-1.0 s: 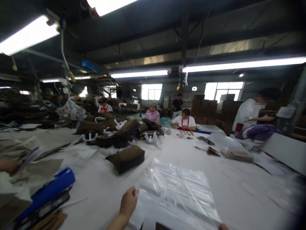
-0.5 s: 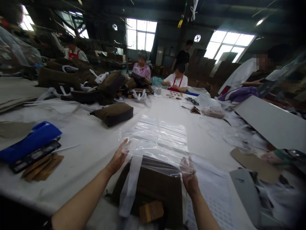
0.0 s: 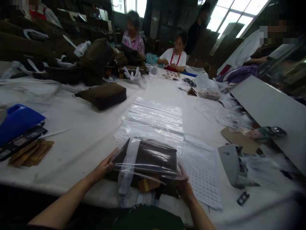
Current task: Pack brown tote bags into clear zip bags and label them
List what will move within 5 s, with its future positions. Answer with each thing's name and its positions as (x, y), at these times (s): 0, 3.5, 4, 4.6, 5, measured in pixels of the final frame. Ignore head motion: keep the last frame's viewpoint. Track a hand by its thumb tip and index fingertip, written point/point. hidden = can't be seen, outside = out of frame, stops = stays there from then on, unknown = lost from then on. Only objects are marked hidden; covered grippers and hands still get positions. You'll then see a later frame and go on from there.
brown tote bag: (146, 167) hidden (158, 145) (138, 167) (135, 156)
clear zip bag: (147, 160) hidden (163, 128) (142, 149) (138, 141)

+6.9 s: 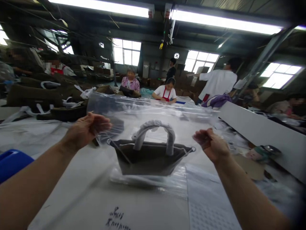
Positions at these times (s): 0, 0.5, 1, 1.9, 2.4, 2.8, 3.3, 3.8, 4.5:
brown tote bag: (149, 158) (150, 180) (151, 177) stops
clear zip bag: (151, 141) (147, 194) (144, 189) stops
sheet of labels: (210, 199) (210, 199) (210, 199) (220, 217) (217, 216) (215, 220) (218, 225) outside (207, 208)
left hand: (95, 117)/(102, 121) (116, 200)/(112, 213) (171, 197)/(168, 200) (212, 186)/(223, 205) (222, 207)/(221, 205) (211, 189)/(221, 204) (224, 218)/(221, 211) (217, 224)/(216, 216) (208, 201)/(210, 207)
right hand: (208, 131)/(203, 135) (184, 208)/(180, 222) outside/(231, 228) (226, 211)/(223, 203) (221, 210)/(221, 207) (221, 213)/(218, 208) (222, 218)/(219, 218) (229, 221)/(224, 225) (218, 205)/(210, 200)

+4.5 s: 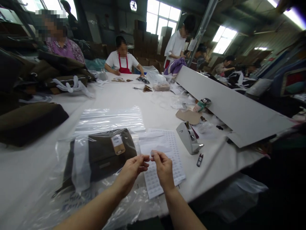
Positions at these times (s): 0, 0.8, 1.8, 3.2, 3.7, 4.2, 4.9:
brown tote bag: (100, 158) (100, 158) (100, 158) (86, 168) (94, 164) (86, 164) (90, 160)
clear zip bag: (98, 172) (98, 172) (98, 172) (93, 191) (98, 181) (92, 180) (93, 178)
small white label: (147, 158) (119, 159) (74, 135) (36, 165) hidden hidden hidden
small white label: (152, 157) (125, 166) outside outside outside outside (15, 216)
left hand: (145, 156)/(150, 159) (114, 159)/(122, 159) (81, 135)/(82, 131) (38, 169)/(46, 161) (67, 165)/(72, 156) (60, 159)/(69, 152) (73, 150)/(78, 141)
right hand: (155, 155)/(151, 153) (126, 163)/(127, 159) (6, 217)/(42, 182) (66, 145)/(74, 146) (59, 147)/(66, 149) (58, 142)/(64, 144) (74, 147)/(80, 137)

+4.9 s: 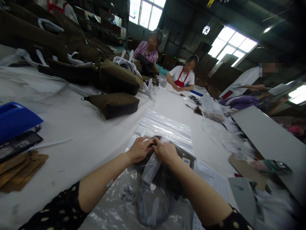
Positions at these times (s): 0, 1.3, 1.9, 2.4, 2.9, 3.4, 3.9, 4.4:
brown tote bag: (162, 167) (175, 176) (175, 176) (175, 176) (175, 176) (176, 150) (168, 173) (164, 169)
clear zip bag: (155, 185) (167, 210) (167, 210) (167, 210) (170, 198) (201, 145) (187, 167) (182, 161)
small white label: (109, 183) hidden (127, 206) (112, 186) (104, 192) (90, 202) (62, 221) (62, 184)
left hand: (151, 149)/(156, 142) (146, 135)/(144, 136) unknown
right hand: (153, 146)/(156, 137) (127, 202)/(129, 202) (129, 217)/(124, 206) outside/(129, 213) (118, 195)/(106, 180) (296, 112)/(259, 119) (245, 189)/(229, 183) (270, 149)/(262, 151)

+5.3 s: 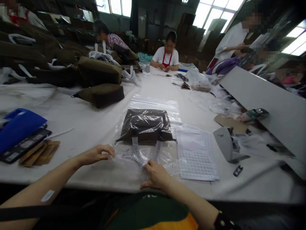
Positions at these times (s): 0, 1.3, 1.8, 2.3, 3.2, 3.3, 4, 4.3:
brown tote bag: (146, 128) hidden hidden (151, 129) (150, 127) (152, 127) (156, 130) (154, 133)
clear zip bag: (146, 141) hidden hidden (158, 137) (151, 142) (153, 144) stops
small white label: (47, 195) hidden hidden hidden (118, 180) (120, 172) hidden hidden
right hand: (143, 186)/(145, 167) (232, 152)/(229, 151) (253, 149)/(254, 147) (232, 147)/(235, 153) (179, 142)/(169, 138) (181, 166)/(171, 166) (176, 162)/(175, 160) (175, 156)/(173, 160)

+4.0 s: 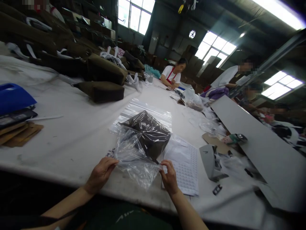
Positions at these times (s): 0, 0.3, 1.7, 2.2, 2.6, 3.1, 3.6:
brown tote bag: (147, 134) (145, 136) hidden hidden hidden (138, 141) (136, 142)
clear zip bag: (142, 147) (142, 146) hidden hidden hidden (136, 146) (134, 147)
left hand: (115, 165)/(119, 162) (109, 154)/(110, 157) unknown
right hand: (160, 168)/(160, 166) (161, 161)/(158, 165) (240, 173)/(240, 172) (234, 170)/(230, 169) (210, 154)/(210, 158) (130, 138)/(131, 132) (135, 137)/(136, 122)

